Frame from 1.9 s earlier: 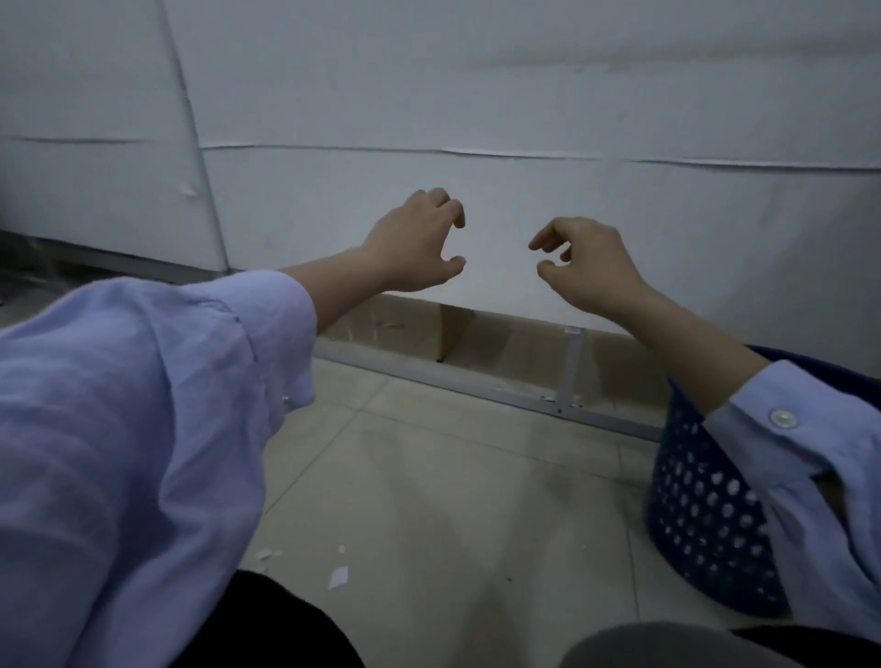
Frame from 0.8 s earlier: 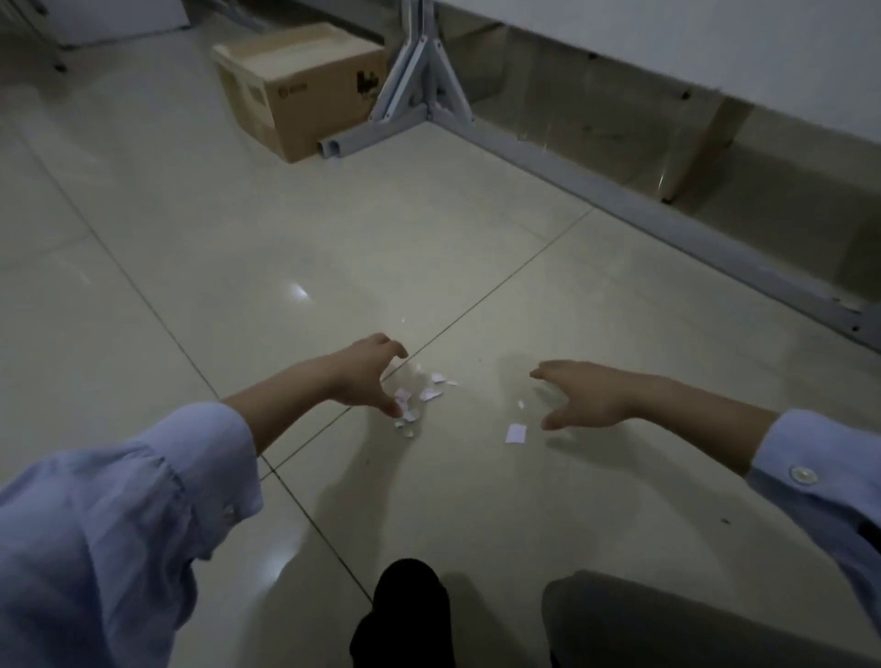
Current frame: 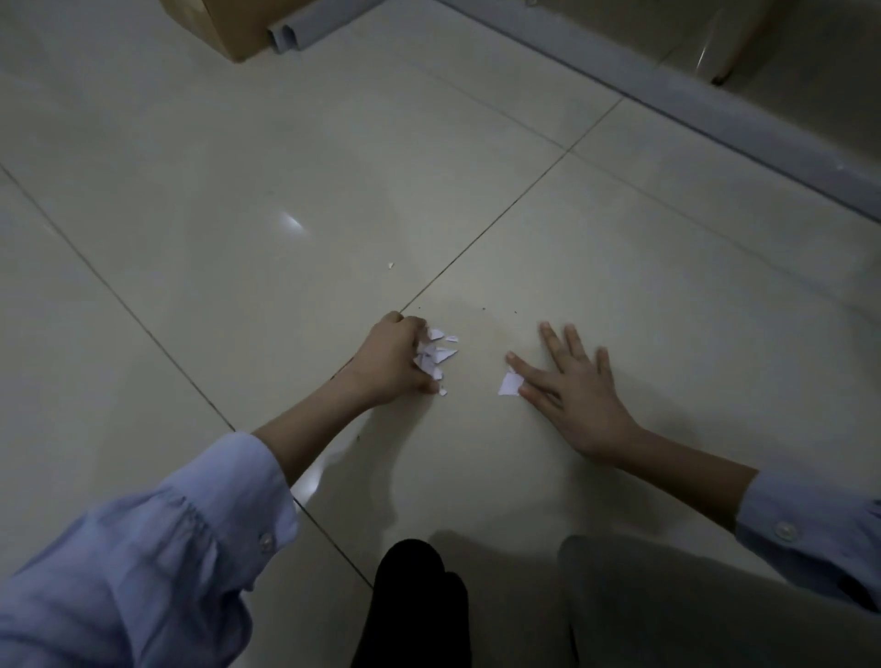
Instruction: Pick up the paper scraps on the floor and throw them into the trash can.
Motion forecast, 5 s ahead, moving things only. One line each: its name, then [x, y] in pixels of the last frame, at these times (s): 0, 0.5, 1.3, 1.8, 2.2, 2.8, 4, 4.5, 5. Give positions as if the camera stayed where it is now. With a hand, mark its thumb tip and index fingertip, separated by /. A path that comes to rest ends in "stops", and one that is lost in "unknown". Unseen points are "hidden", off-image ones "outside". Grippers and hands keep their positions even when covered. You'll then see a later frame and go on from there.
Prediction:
white paper scraps: [435, 355] [462, 359] [469, 348] [451, 343] [419, 355] [403, 372] [443, 373] [424, 353] [404, 332]
small white paper pieces: [511, 384] [497, 376] hidden hidden [459, 347] hidden [487, 352] [485, 367] [495, 373]
left hand: [442, 390]/[430, 349] [454, 381]/[438, 311] [471, 354]/[468, 350] [438, 344]/[442, 342] [414, 360]/[412, 357] [414, 395]/[410, 364] [447, 371]/[444, 368] [444, 359]/[441, 363] [410, 327]/[407, 330]
right hand: [521, 378]/[508, 348] [488, 379]/[490, 342] [492, 379]/[495, 361] [501, 383]/[500, 378] [469, 362]/[470, 354] [451, 377]/[422, 358] [495, 353]/[487, 344] [474, 383]/[468, 369] [485, 390]/[479, 380]

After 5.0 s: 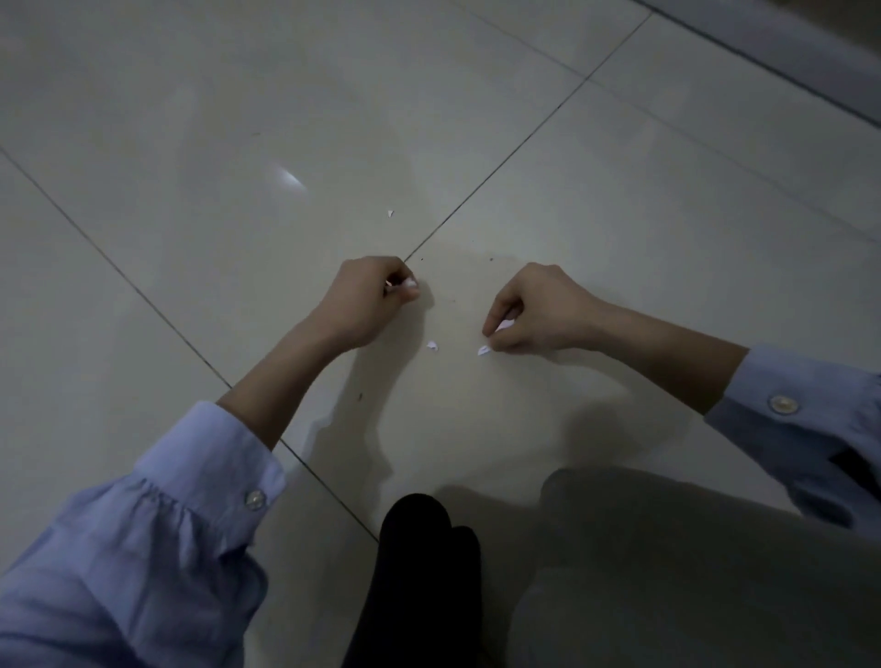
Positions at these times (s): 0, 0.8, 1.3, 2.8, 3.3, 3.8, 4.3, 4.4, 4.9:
white paper scraps: [406, 284] [404, 285] [402, 286] [454, 265] [880, 129] hidden hidden hidden hidden
small white paper pieces: [504, 326] [495, 340] [517, 301] [591, 268] outside hidden hidden hidden hidden
left hand: [412, 278]/[410, 282] [411, 383]/[417, 372] [410, 276]/[401, 285] [464, 261]/[454, 277] outside/[849, 164] unknown
right hand: [493, 344]/[487, 335] [479, 360]/[480, 354] [494, 324]/[499, 318] [588, 275]/[591, 275] outside unknown

